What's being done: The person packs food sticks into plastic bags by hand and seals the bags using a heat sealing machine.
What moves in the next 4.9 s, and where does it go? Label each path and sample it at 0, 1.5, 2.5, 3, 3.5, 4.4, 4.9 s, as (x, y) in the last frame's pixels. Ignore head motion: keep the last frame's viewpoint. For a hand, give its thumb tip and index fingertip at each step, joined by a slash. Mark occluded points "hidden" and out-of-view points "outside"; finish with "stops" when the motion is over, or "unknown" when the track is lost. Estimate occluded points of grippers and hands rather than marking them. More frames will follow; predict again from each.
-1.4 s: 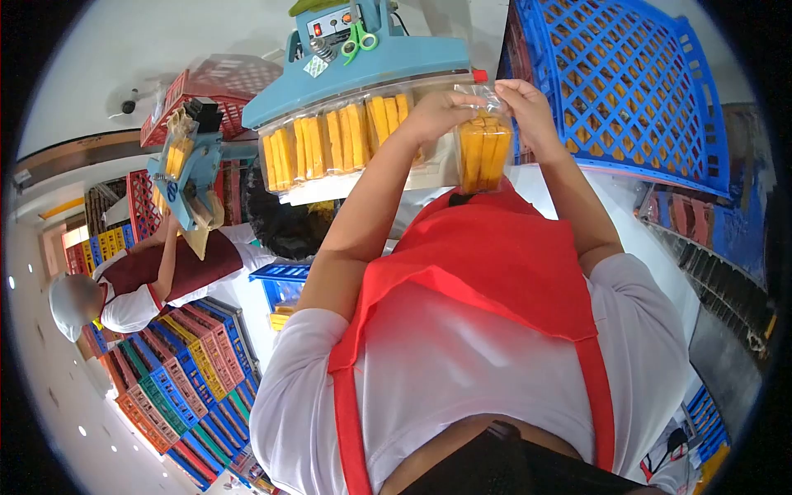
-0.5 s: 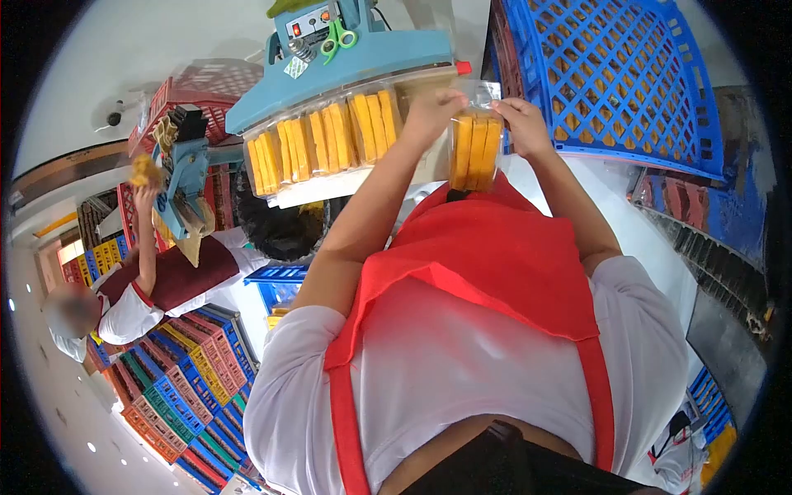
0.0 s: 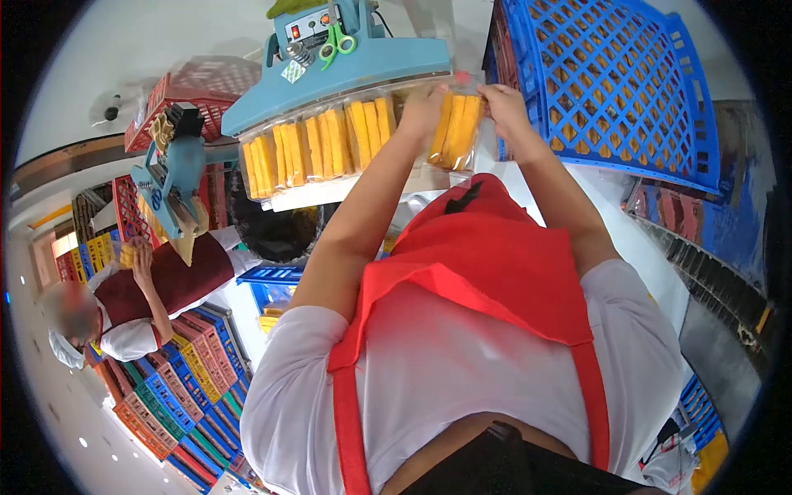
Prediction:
clear bag of yellow food sticks: (455, 127) (393, 135) (367, 166) hidden hidden hidden hidden
clear bag of yellow food sticks: hidden hidden (354, 335) (354, 335) (362, 341) (281, 365) (213, 360)
right hand: (479, 85)/(478, 92) (429, 103)/(427, 97) (250, 108)/(250, 89) (249, 125)/(256, 98) (252, 131)/(260, 101) (215, 259)/(220, 257) (201, 323)/(210, 327)

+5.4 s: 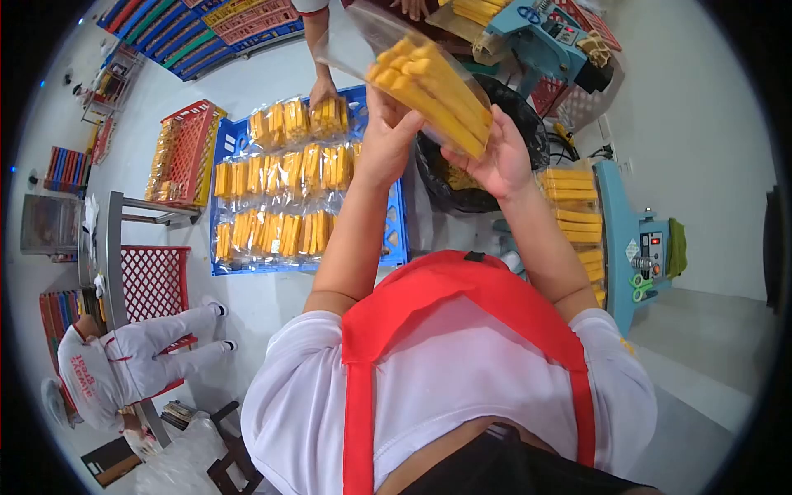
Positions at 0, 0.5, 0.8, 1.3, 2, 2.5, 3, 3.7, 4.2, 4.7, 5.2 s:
clear bag of yellow food sticks: (427, 90) (432, 106) (435, 126) (441, 150) (413, 119) (413, 126) (426, 126) (441, 112) (490, 135) (447, 100) (460, 99)
left hand: (427, 111)/(384, 64) (436, 122)/(389, 59) (420, 130)/(426, 73) (379, 118)/(441, 124) (359, 109)/(393, 86) (351, 113)/(379, 88) (371, 110)/(406, 89) (399, 119)/(412, 114) (474, 165)/(438, 90) (446, 131)/(448, 85) (456, 120)/(452, 75)
right hand: (501, 106)/(460, 101) (499, 124)/(453, 124) (497, 128)/(506, 89) (528, 115)/(523, 125) (458, 150)/(443, 125) (477, 165)/(471, 135) (478, 172)/(480, 146) (471, 117)/(472, 111) (494, 93)/(487, 84) (500, 132)/(452, 140) (499, 137)/(469, 131)

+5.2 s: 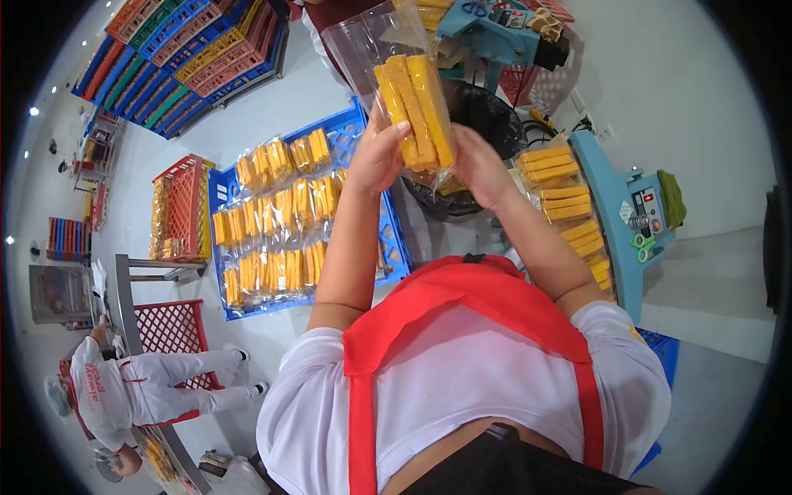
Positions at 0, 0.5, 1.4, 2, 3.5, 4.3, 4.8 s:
clear bag of yellow food sticks: (411, 105) (442, 126) (448, 175) (430, 155) (402, 136) (396, 132) (445, 147)
left hand: (408, 125)/(400, 85) (436, 136)/(415, 104) (426, 167)/(458, 152) (368, 129)/(424, 129) (354, 124)/(373, 105) (352, 127)/(373, 113) (455, 182)/(409, 120)
right hand: (459, 131)/(432, 133) (465, 131)/(466, 105) (499, 106)/(520, 61) (527, 109)/(519, 116) (449, 169)/(421, 151) (437, 174)/(429, 150) (427, 110)/(431, 109)

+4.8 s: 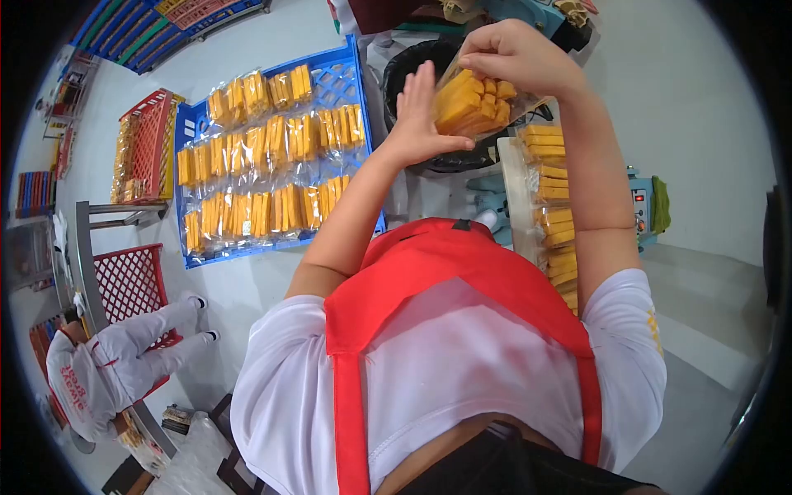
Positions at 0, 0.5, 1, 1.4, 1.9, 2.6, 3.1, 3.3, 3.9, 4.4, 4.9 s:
clear bag of yellow food sticks: (475, 103) (479, 104) (478, 82) (462, 93) (476, 118) (459, 144) (429, 216) (436, 183) (412, 191) (346, 210) (356, 210)
clear bag of yellow food sticks: (333, 197) (333, 197) (333, 197) (333, 197) (333, 197) (333, 197) (333, 197) (333, 197) (320, 128) (246, 180) (268, 140)
left hand: (465, 141)/(428, 65) (489, 136)/(445, 68) (486, 121)/(440, 43) (478, 115)/(461, 62) (446, 87)/(488, 92) (417, 122)/(450, 122) (397, 189)/(423, 194) (362, 181)/(362, 186) (329, 179)/(326, 180) (224, 203)/(226, 205) (209, 153)/(210, 152)
right hand: (465, 58)/(466, 59) (486, 57)/(492, 18) (552, 67)/(502, 41) (536, 66)/(509, 34) (459, 62)/(453, 73) (453, 82)/(442, 84) (450, 152)/(457, 157) (437, 165)/(443, 171) (416, 166)/(419, 174) (354, 194)/(351, 199) (359, 184)/(357, 201)

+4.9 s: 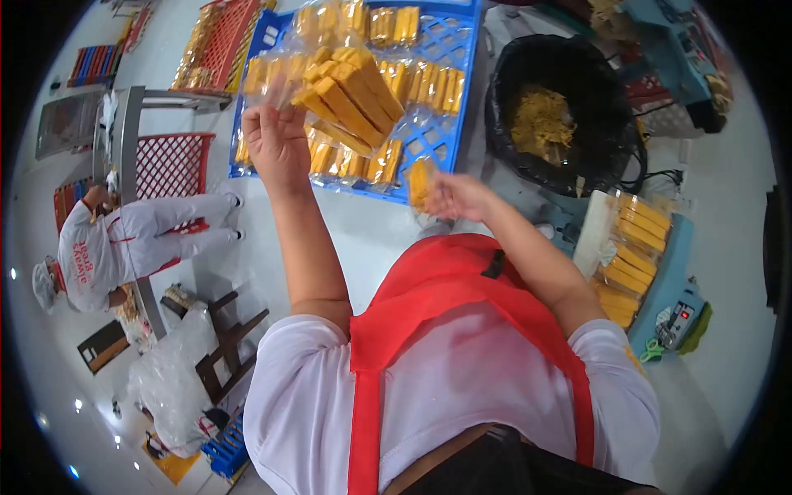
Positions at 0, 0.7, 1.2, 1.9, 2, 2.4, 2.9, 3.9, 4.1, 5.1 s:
clear bag of yellow food sticks: (346, 99) (656, 130) (616, 108) (557, 115) (561, 114) (484, 117) (342, 145) (397, 168) (354, 184) (191, 228)
left hand: (265, 108)/(267, 107) (607, 184)/(603, 41) (539, 122)/(610, 67) (481, 142)/(493, 21) (467, 153)/(371, 1) (425, 139)/(382, 28) (326, 147)/(269, 59) (355, 159)/(318, 35) (336, 169)/(298, 47) (181, 237)/(178, 190)
right hand: (436, 174)/(427, 189) (629, 115)/(584, 60) (634, 113)/(577, 61) (605, 126)/(546, 77) (610, 126)/(544, 74) (569, 133)/(515, 99) (596, 152)/(588, 125) (544, 212)/(546, 178) (503, 225)/(490, 144) (230, 224)/(204, 188)

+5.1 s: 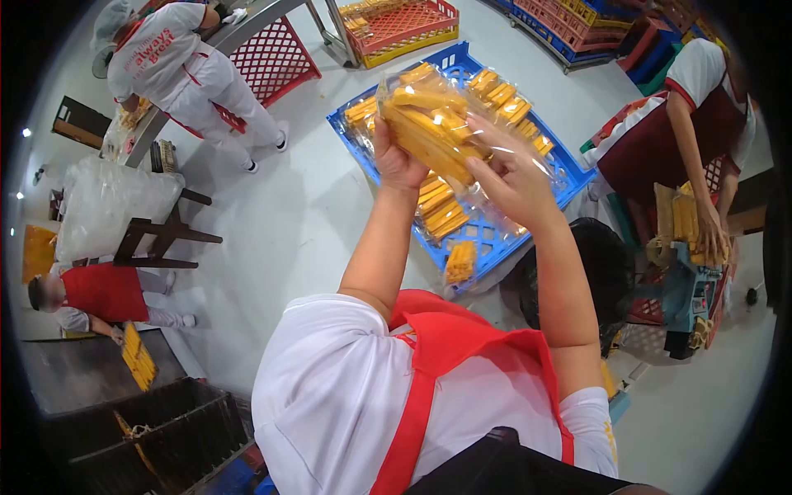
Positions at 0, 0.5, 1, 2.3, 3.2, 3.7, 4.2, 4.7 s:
clear bag of yellow food sticks: (439, 134) (436, 134) (457, 136) (486, 128) (491, 126) (501, 123) (535, 142) (516, 127)
single yellow food stick: hidden hidden hidden hidden hidden hidden (567, 161) (620, 233)
left hand: (370, 118)/(401, 92) (382, 122)/(416, 90) (400, 118)/(435, 86) (450, 117)/(491, 104) (454, 107)/(489, 97) (466, 106)/(499, 97) (510, 124)/(543, 122) (487, 111)/(520, 109)
right hand: (468, 167)/(472, 128) (467, 170)/(467, 119) (482, 169)/(478, 133) (510, 158)/(503, 129) (531, 148)/(528, 131) (538, 164)/(542, 140) (574, 184)/(574, 159) (634, 261)/(634, 237)

